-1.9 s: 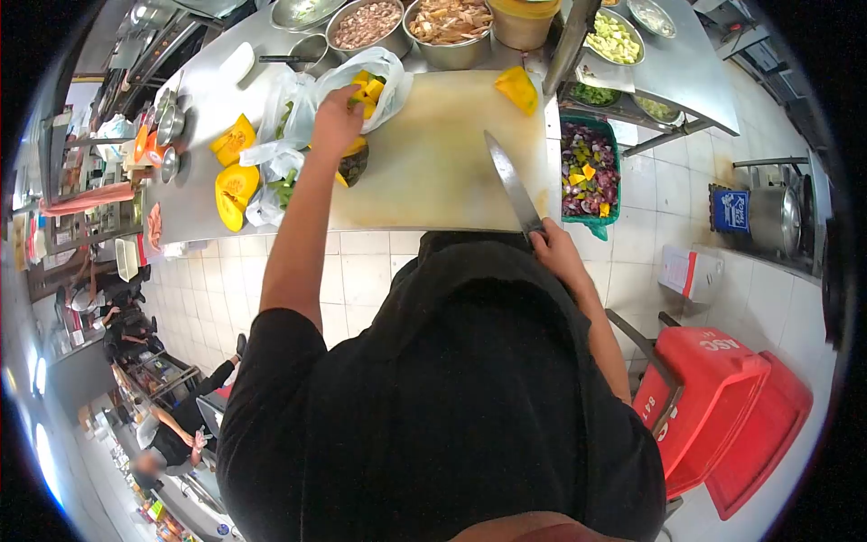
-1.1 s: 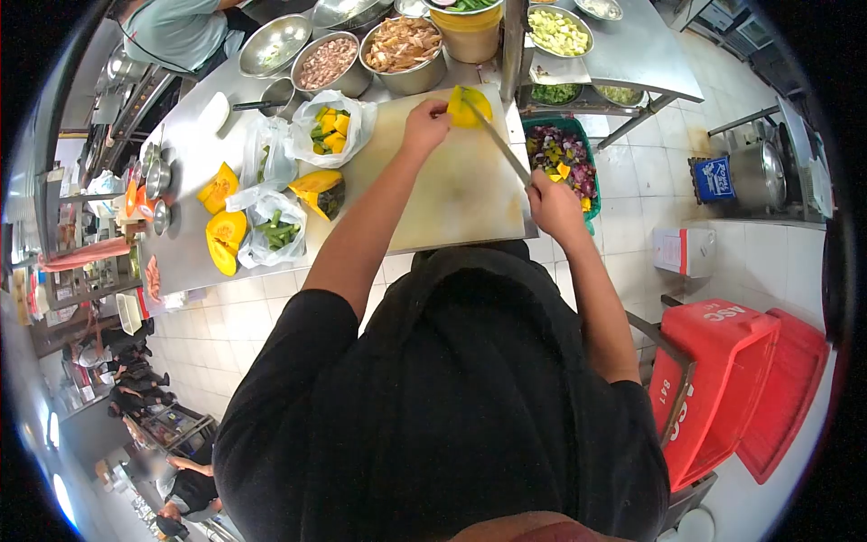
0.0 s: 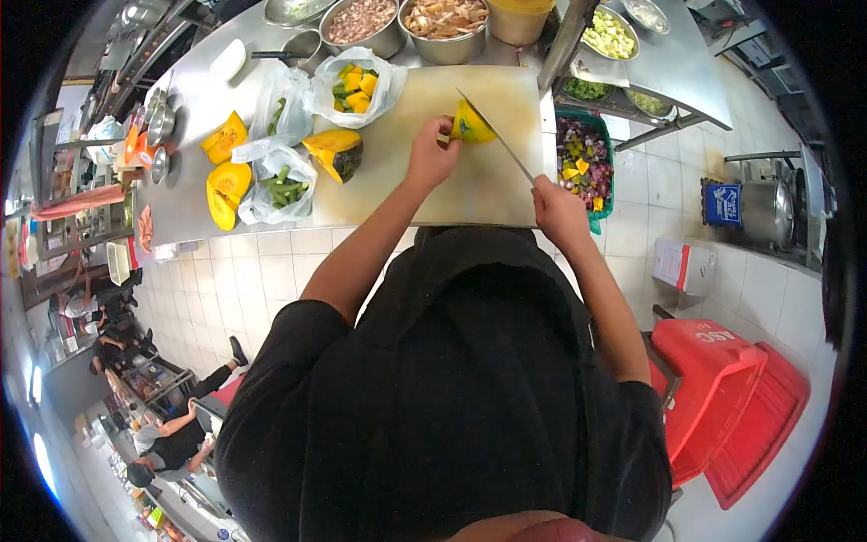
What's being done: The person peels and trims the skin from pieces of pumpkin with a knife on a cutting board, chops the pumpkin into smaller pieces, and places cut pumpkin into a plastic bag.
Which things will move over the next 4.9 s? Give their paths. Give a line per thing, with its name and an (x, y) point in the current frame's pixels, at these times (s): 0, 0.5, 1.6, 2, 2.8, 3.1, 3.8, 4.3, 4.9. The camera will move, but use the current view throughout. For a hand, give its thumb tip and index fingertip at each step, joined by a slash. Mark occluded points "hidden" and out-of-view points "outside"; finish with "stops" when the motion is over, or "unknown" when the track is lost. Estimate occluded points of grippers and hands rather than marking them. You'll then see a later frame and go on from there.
kitchen knife with black handle: (515, 157) (527, 184) (508, 146) (494, 142) (495, 143) (489, 141) (491, 142) (480, 114) (521, 170)
yellow pumpkin chunk: (473, 123) (490, 156) (489, 150) (490, 148) (488, 145) (488, 145) (488, 145) (479, 144) (480, 148)
left hand: (461, 143)/(453, 128) (477, 182)/(472, 156) (480, 166)/(473, 155) (478, 164)/(471, 153) (522, 89)/(522, 80) (518, 87)/(519, 79) (516, 85)/(517, 69) (478, 165)/(455, 140) (483, 170)/(466, 142)
right hand: (534, 191)/(542, 190) (532, 214)/(539, 214) (516, 187)/(526, 184) (508, 187)/(513, 180) (510, 181)/(511, 170) (502, 180)/(507, 171) (506, 178)/(510, 173) (506, 150)/(509, 141) (532, 199)/(534, 176)

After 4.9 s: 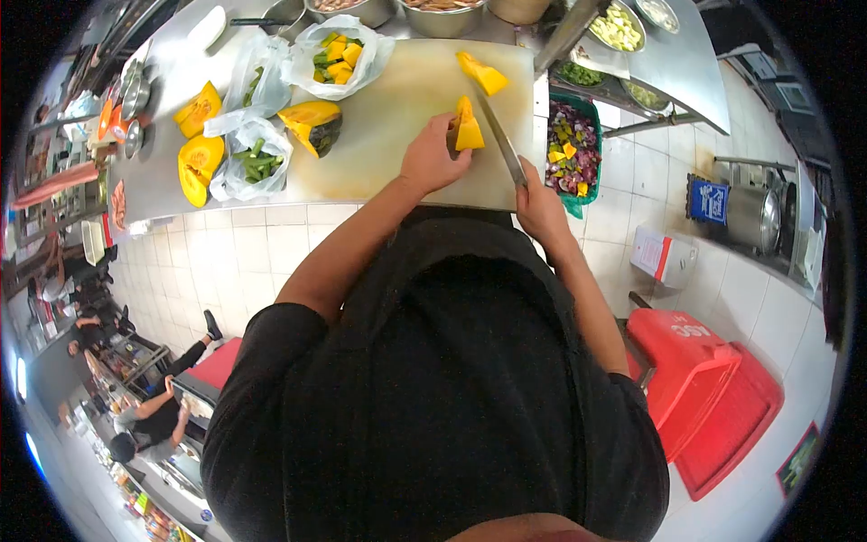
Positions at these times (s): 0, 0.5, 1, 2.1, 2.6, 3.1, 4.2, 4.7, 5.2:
kitchen knife with black handle: (509, 153) (514, 180) (494, 176) (531, 195) (532, 189) (508, 174) (514, 189) (458, 193) (450, 235)
yellow pumpkin chunk: (467, 127) (461, 122) (463, 121) (460, 122) (460, 124) (466, 122) (446, 127) (429, 136) (404, 125)
left hand: (469, 151)/(453, 120) (457, 138)/(442, 110) (460, 140)/(446, 117) (446, 135)/(444, 110) (446, 136)/(447, 112) (451, 133)/(453, 111) (424, 136)/(431, 113) (412, 145)/(415, 127) (387, 129)/(382, 112)
right hand: (519, 184)/(522, 160) (530, 230)/(528, 191) (533, 235)/(512, 199) (546, 224)/(544, 190) (546, 207)/(539, 172) (524, 195)/(518, 164) (525, 229)/(530, 187) (471, 222)/(473, 183) (470, 286)/(468, 251)

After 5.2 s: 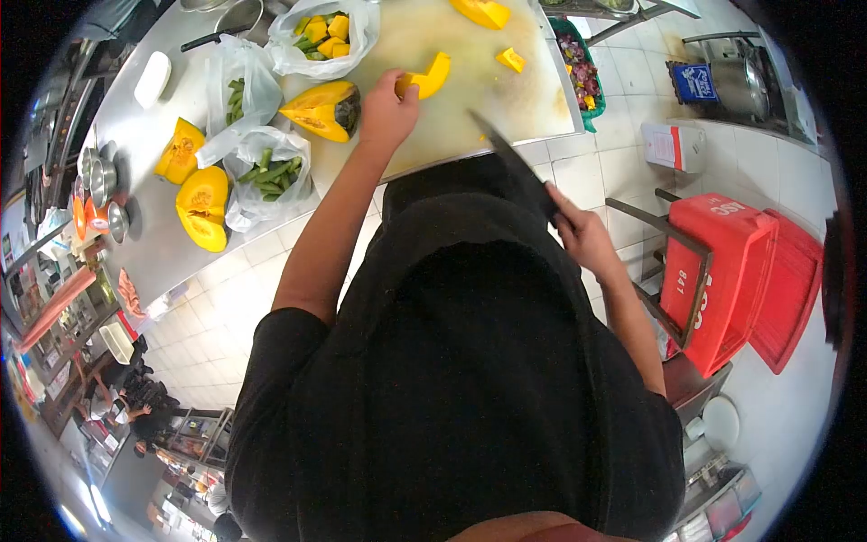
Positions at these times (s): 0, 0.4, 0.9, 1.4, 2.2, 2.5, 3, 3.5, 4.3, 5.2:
kitchen knife with black handle: (523, 172) (554, 97) (530, 75) (502, 66) (594, 103) (619, 90) (598, 103) (614, 78) (679, 131) (521, 83)
yellow pumpkin chunk: (428, 79) (424, 69) (442, 66) (440, 68) (449, 75) (460, 73) (464, 71) (497, 64) (496, 65) (467, 70)
left hand: (414, 85)/(400, 71) (403, 73)/(395, 71) (421, 68)/(415, 64) (420, 68)/(414, 62) (453, 85)/(429, 73) (466, 83)/(443, 72) (471, 85)/(450, 71) (504, 79)/(492, 49) (609, 68)/(617, 41) (468, 88)/(459, 77)
right hand: (560, 218)/(549, 182) (577, 133)/(572, 100) (572, 110)/(544, 73) (539, 94)/(511, 62) (615, 142)/(612, 106) (627, 114)/(629, 91) (605, 132)/(604, 128) (626, 121)/(637, 105) (692, 167)/(694, 150) (566, 113)/(570, 103)

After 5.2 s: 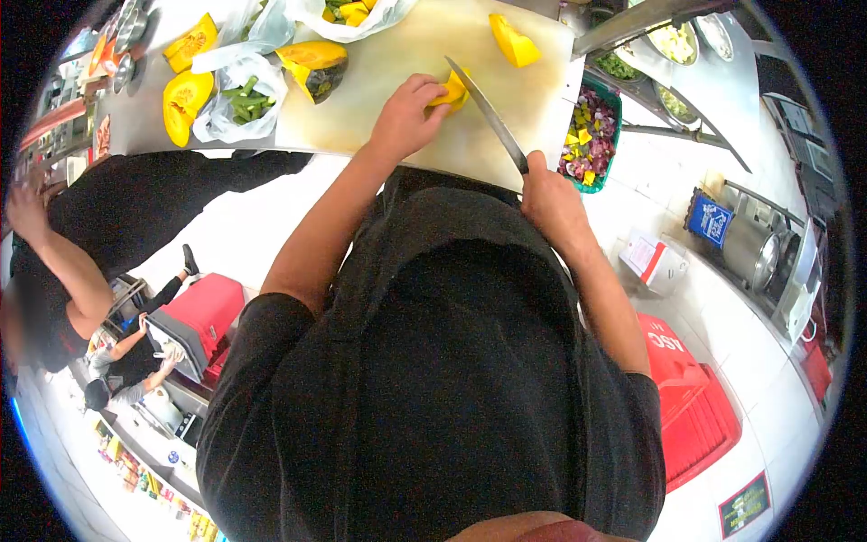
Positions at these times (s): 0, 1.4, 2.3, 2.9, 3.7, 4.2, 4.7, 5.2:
kitchen knife with black handle: (499, 127) (486, 119) (471, 114) (476, 122) (459, 112) (453, 116) (445, 122) (446, 112)
yellow pumpkin chunk: (452, 91) (452, 97) (455, 90) (451, 92) (450, 90) (441, 98) (434, 99) (441, 90)
left hand: (444, 108)/(443, 93) (445, 108)/(440, 94) (446, 108)/(441, 95) (439, 111)/(435, 96) (439, 110)/(433, 94) (418, 123)/(412, 120) (424, 123)/(418, 122) (424, 116)/(416, 110)
right hand: (526, 177)/(536, 170) (512, 169)/(517, 160) (496, 165)/(498, 153) (504, 183)/(510, 167) (479, 164)/(484, 153) (478, 168)/(484, 154) (476, 172)/(479, 156) (463, 150)/(472, 141)

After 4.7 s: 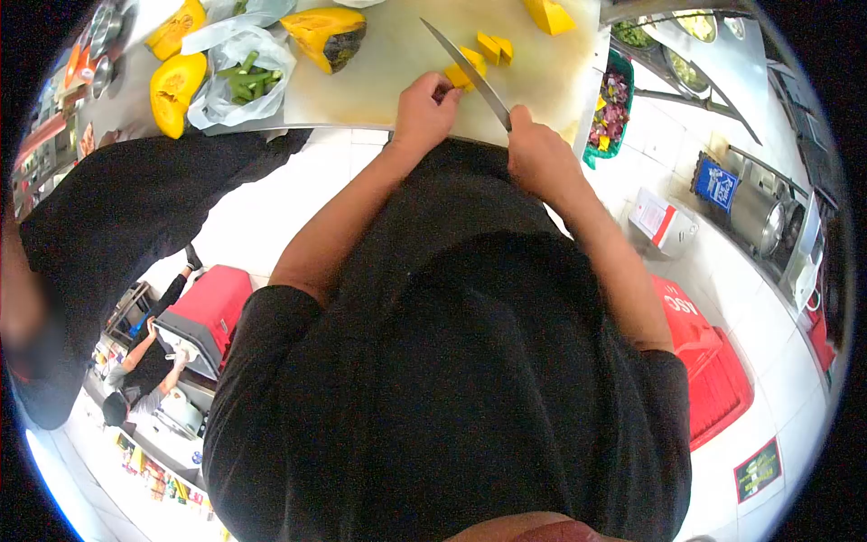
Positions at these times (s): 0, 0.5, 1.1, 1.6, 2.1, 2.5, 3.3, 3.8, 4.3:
kitchen knife with black handle: (484, 89) (480, 79) (499, 82) (536, 121) (501, 81) outside (512, 59) (589, 79) (593, 130)
yellow pumpkin chunk: (469, 65) (475, 56) (492, 51) (500, 56) (482, 17) outside hidden hidden hidden
left hand: (458, 91)/(450, 89) (458, 83)/(448, 77) (477, 86)/(482, 55) (508, 73)/(498, 34) (493, 25)/(486, 5) outside outside (510, 2)/outside (531, 32)/(520, 4)
right hand: (519, 143)/(520, 126) (501, 119)/(508, 110) (532, 124)/(533, 114) (549, 156)/(549, 160) (511, 113)/(515, 117) (428, 2)/outside (531, 107)/(540, 108) (592, 126)/(598, 128) (597, 179)/(603, 164)

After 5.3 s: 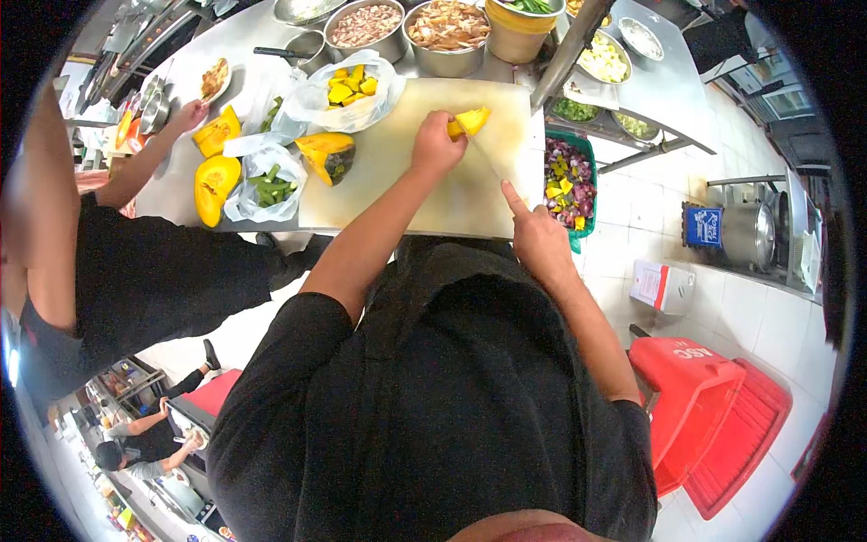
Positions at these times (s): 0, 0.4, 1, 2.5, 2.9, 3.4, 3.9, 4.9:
kitchen knife with black handle: (496, 172) (491, 164) (515, 177) (494, 178) (492, 175) (504, 189) (566, 211) (496, 210)
yellow pumpkin wedge: (469, 122) (471, 120) (464, 126) (454, 130) (456, 129) (448, 139) (433, 145) (412, 149)
left hand: (464, 136)/(451, 121) (461, 134)/(451, 118) (456, 138)/(447, 117) (446, 143)/(442, 123) (445, 144)/(445, 123) (435, 153)/(434, 131) (414, 146)/(413, 144) (401, 150)/(407, 145)
right hand: (523, 223)/(507, 183) (519, 215)/(502, 174) (534, 217)/(532, 174) (500, 189)/(499, 160) (496, 186)/(497, 160) (512, 210)/(513, 182) (565, 230)/(575, 202) (496, 224)/(498, 204)

